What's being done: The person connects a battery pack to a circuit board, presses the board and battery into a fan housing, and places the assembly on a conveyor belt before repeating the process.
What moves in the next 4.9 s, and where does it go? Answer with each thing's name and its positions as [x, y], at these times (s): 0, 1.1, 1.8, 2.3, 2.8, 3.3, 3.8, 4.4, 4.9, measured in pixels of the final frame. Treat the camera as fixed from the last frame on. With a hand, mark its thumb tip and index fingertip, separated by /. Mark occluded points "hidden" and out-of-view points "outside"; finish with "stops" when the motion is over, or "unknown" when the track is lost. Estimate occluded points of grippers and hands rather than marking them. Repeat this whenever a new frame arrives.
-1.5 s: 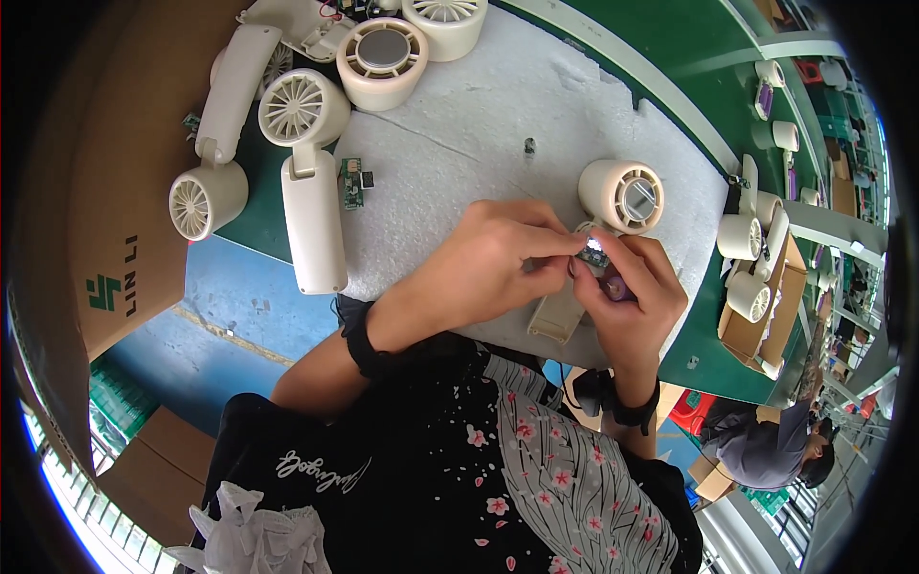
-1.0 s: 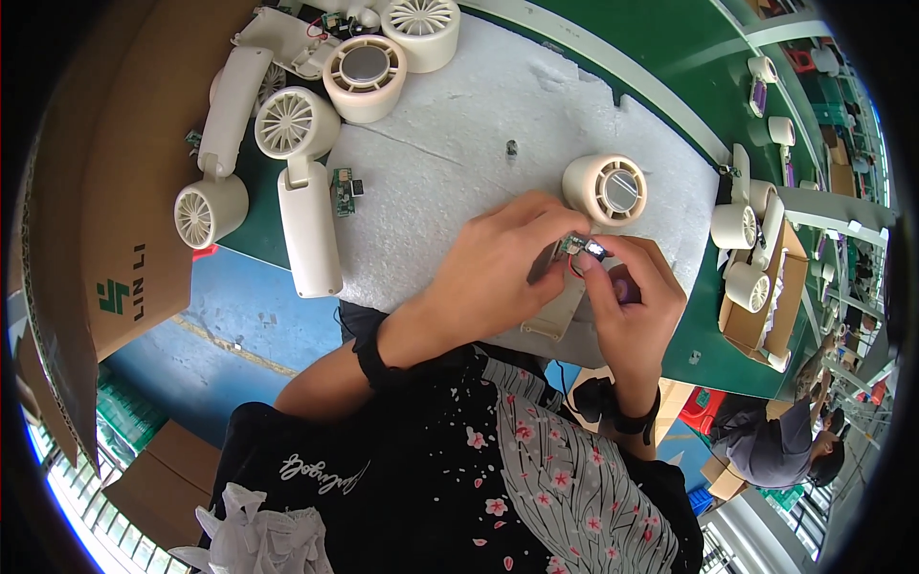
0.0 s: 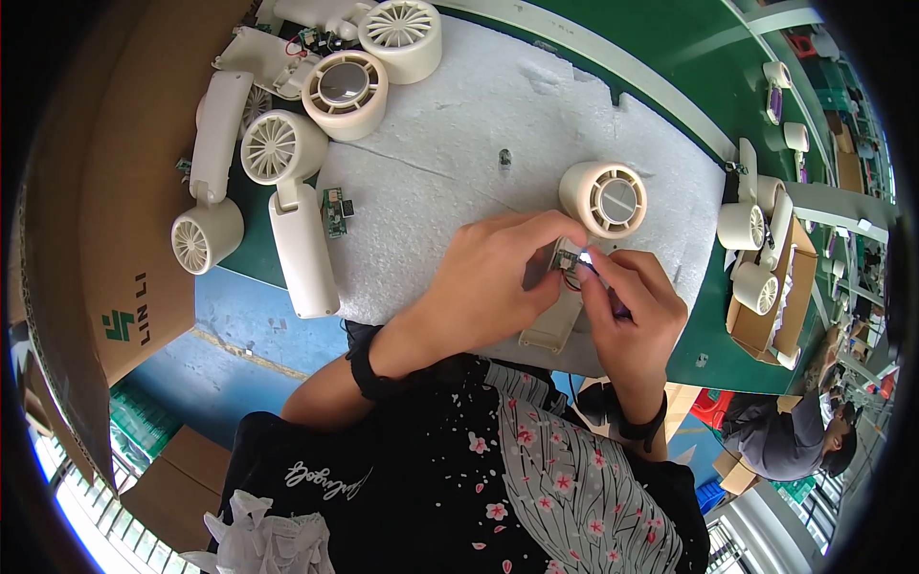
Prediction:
cream handheld fan housing: [592, 222] [580, 227] [569, 233] [568, 230] [549, 225] [561, 227] [568, 220] [574, 225] [577, 223]
purple battery pack: [617, 303] [623, 290] [616, 288] [620, 287] [617, 296] [625, 293] [598, 330] [614, 346] [595, 351]
small green circuit board: [570, 260] [573, 263] [566, 266] [565, 264] [544, 260] [557, 260] [569, 251] [577, 256] [582, 255]
left hand: [551, 275]/[577, 239] [534, 268]/[577, 251] [530, 271]/[570, 253] [532, 278]/[570, 259] [514, 270]/[551, 245] [520, 266]/[556, 240] [533, 264]/[568, 241] [546, 278]/[575, 247] [558, 274]/[582, 247]
right hand: [584, 274]/[592, 251] [618, 310]/[622, 290] [613, 313]/[619, 300] [616, 310]/[624, 300] [625, 297]/[635, 282] [659, 315]/[690, 281] [585, 345]/[583, 313] [617, 377]/[596, 287] [587, 393]/[595, 304]

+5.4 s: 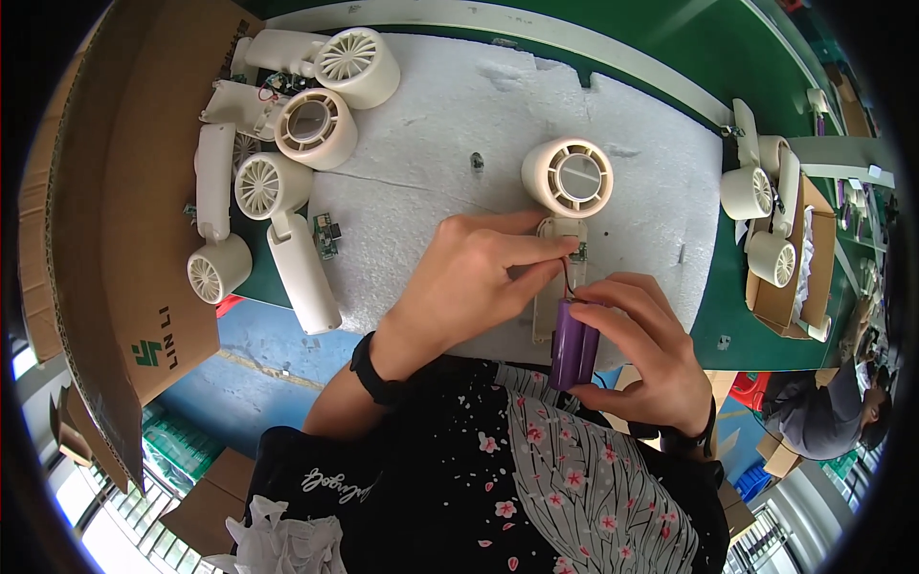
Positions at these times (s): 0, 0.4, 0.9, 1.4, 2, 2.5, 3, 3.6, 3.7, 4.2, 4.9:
cream handheld fan housing: [564, 220] [573, 222] [575, 225] [578, 227] [585, 238] [593, 239] [599, 236] [573, 227] [573, 225] [600, 221] outside
purple battery pack: [574, 346] [563, 327] [566, 315] [568, 311] [573, 315] [578, 318] [580, 315] [564, 307] [563, 305] [585, 294] [703, 11]
left hand: [550, 264]/[570, 242] [550, 266]/[572, 241] [548, 267]/[572, 243] [550, 270]/[573, 245] [549, 302]/[573, 247] [550, 304]/[577, 245] [550, 305]/[578, 248] [550, 302]/[576, 244] [548, 303]/[574, 246] [559, 294]/[582, 227] [335, 279]/[315, 239]
right hand: [581, 385]/[572, 312] [572, 366]/[560, 295] [569, 360]/[567, 298] [576, 352]/[573, 310] [574, 351]/[584, 321] [571, 344]/[598, 320] [574, 339]/[582, 281] [564, 290]/[576, 257] [556, 292]/[562, 269] [563, 330]/[568, 263] [733, 177]/[753, 144]

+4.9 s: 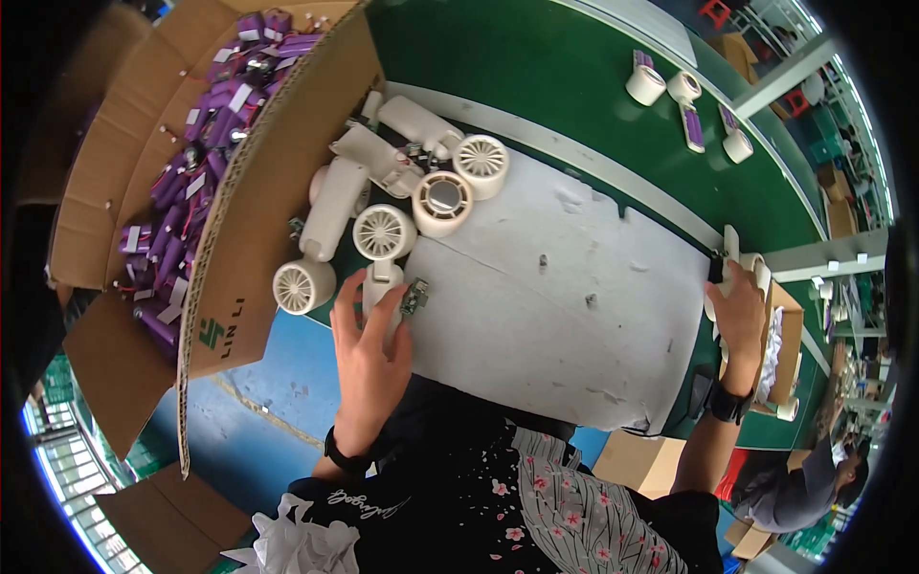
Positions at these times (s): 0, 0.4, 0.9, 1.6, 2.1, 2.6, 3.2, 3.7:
left hand: [399, 330]/[396, 292] [356, 363]/[355, 346] [149, 399]/[120, 348] [177, 346]/[173, 261] [198, 321]/[199, 251] [200, 333]/[199, 266] [203, 292]/[193, 256] [208, 269]/[203, 258]
right hand: [713, 288]/[731, 261] [705, 283]/[720, 254] [617, 273]/[616, 272] [610, 271]/[608, 274] [616, 278]/[615, 280] stops

